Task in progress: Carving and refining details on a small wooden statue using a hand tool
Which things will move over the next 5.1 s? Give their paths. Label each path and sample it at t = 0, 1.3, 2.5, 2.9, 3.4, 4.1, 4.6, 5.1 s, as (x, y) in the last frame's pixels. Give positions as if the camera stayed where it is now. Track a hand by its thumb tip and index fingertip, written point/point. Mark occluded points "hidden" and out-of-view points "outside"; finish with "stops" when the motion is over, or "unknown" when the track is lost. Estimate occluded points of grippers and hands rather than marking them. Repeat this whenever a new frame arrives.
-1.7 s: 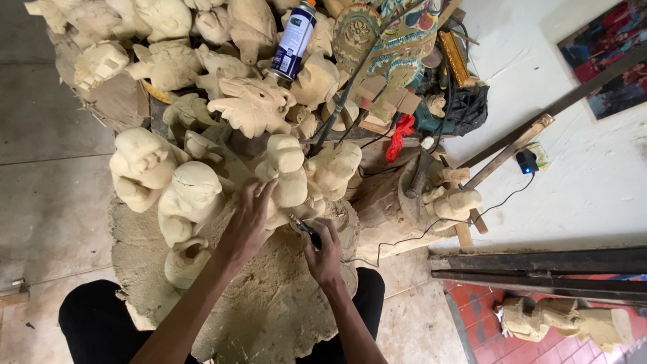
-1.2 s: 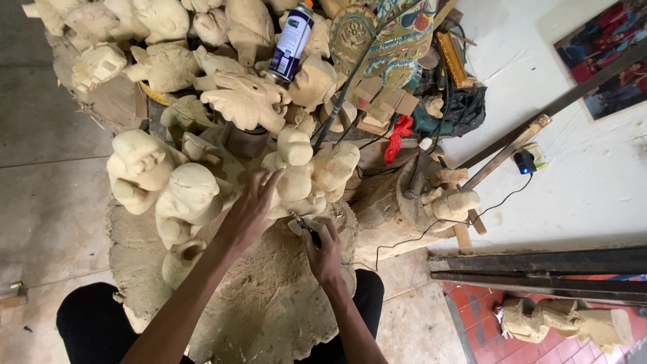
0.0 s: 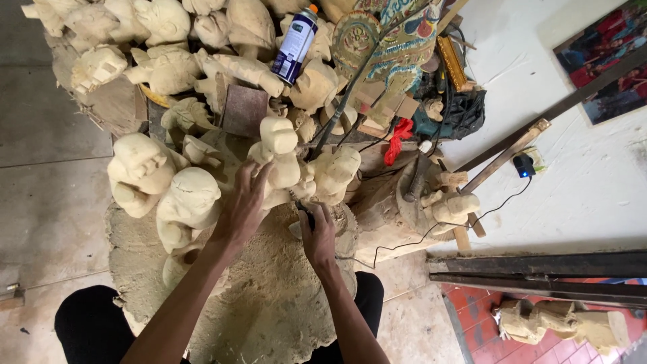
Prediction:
left hand: (262, 202)/(268, 163) (281, 209)/(278, 168) (279, 209)/(276, 168) (280, 209)/(278, 168) (269, 208)/(279, 171) (266, 210)/(278, 172) (263, 206)/(277, 170) (262, 204)/(276, 168)
right hand: (300, 211)/(302, 205) (295, 217)/(295, 213) (300, 216)/(299, 214) (300, 217)/(301, 213) (296, 219)/(297, 214) (290, 219)/(293, 210) stops

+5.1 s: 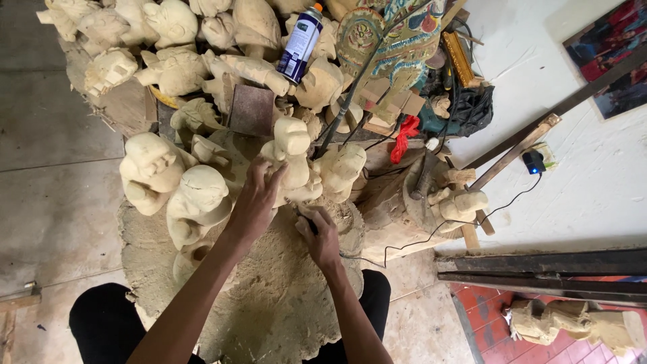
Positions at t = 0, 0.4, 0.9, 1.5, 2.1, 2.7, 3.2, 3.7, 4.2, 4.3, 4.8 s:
small pale wooden statue: (289, 161) (288, 160) (287, 159) (286, 157) (287, 159) (289, 159) (289, 160) (291, 162) (291, 164) (294, 166) (303, 179)
black corded rotary carving tool: (309, 223) (308, 225) (315, 219) (309, 220) (322, 216) (336, 208) (333, 207) (337, 205) (330, 199) (330, 200) (326, 214)
left hand: (269, 202)/(283, 167) (269, 199)/(281, 166) (269, 200)/(279, 163) (268, 201)/(278, 163) (270, 203)/(278, 165) (268, 191)/(282, 167) (270, 198)/(280, 168) (294, 197)/(284, 170) (295, 197)/(275, 159) (295, 190)/(273, 153) (311, 187)/(294, 160)
right hand: (297, 219)/(298, 210) (296, 220)/(297, 212) (305, 211)/(307, 204) (302, 216)/(302, 208) (320, 223)/(318, 199) (329, 227)/(337, 190) (333, 234)/(336, 190) (327, 212)/(330, 199) (322, 206)/(323, 194) (322, 209)/(322, 197) (319, 222)/(319, 212)

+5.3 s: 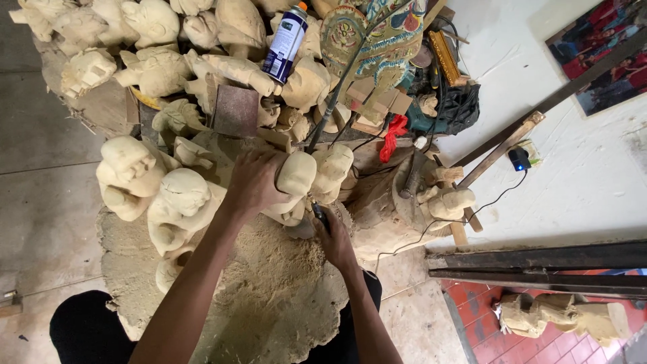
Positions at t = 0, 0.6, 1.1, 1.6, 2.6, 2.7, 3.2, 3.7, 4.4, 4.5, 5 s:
small pale wooden statue: (289, 184) (281, 178) (275, 173) stops
black corded rotary carving tool: (320, 214) (313, 210) (307, 207) (306, 206) (307, 214) (307, 214) (315, 209) (311, 211) (314, 210) (313, 211) (312, 206)
left hand: (291, 197)/(288, 160) (289, 198)/(277, 141) (282, 188)/(271, 140) (285, 185)/(270, 142) stops
right hand: (308, 222)/(311, 213) (307, 216)/(309, 200) (301, 208)/(301, 196) (298, 205)/(300, 194) (297, 211)/(297, 207) (297, 212)/(298, 208) (306, 207)/(307, 200) (300, 211)/(302, 205) (305, 206)/(305, 201) (301, 208)/(303, 205) (299, 206)/(300, 200)

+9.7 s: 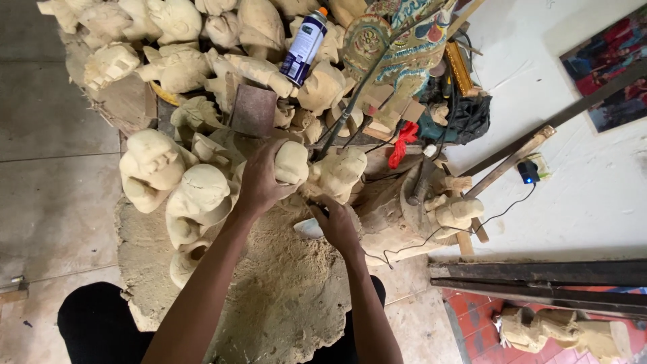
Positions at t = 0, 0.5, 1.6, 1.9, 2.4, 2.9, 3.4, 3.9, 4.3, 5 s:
small pale wooden statue: (289, 170) (290, 170) (290, 170) (289, 170) (290, 171) (290, 171) (286, 160) stops
black corded rotary carving tool: (321, 208) (320, 206) (320, 209) (320, 208) (318, 212) (316, 210) (314, 199) (307, 195) (302, 198) (300, 203)
left hand: (301, 186)/(286, 141) (302, 186)/(288, 142) (302, 186)/(288, 141) (302, 186)/(288, 142) (303, 185)/(289, 141) (303, 186)/(288, 142) (305, 169)/(267, 133) (303, 164)/(269, 128) stops
right hand: (307, 211)/(308, 203) (307, 207)/(308, 201) (308, 209)/(307, 202) (311, 207)/(310, 199) (306, 210)/(307, 205) (315, 214)/(315, 199) (312, 203)/(316, 190) (303, 198)/(307, 187) (299, 199)/(303, 191) (298, 207)/(301, 196)

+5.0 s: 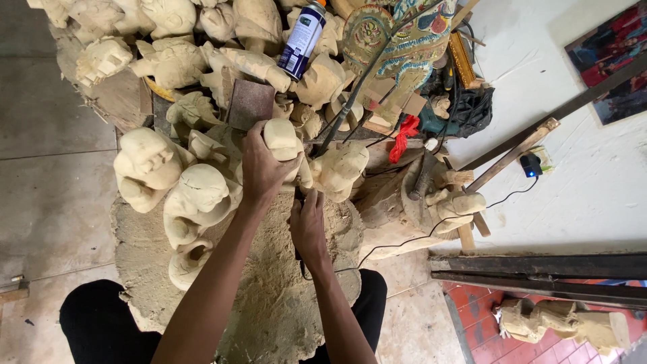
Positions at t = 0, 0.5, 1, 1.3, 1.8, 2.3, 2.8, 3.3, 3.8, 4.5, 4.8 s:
black corded rotary carving tool: (299, 199) (301, 199) (307, 187) (307, 187) (303, 197) (305, 209) (309, 210) (306, 208) (305, 209) (325, 214) (322, 211)
right hand: (298, 204)/(301, 192) (300, 204)/(303, 192) (307, 187)/(309, 181) (306, 189)/(308, 183) (301, 202)/(303, 193) (297, 214)/(301, 203) (304, 213)/(304, 199) (300, 210)/(301, 197) (299, 210)/(301, 202) (323, 215)/(325, 200) (316, 209)/(320, 199)

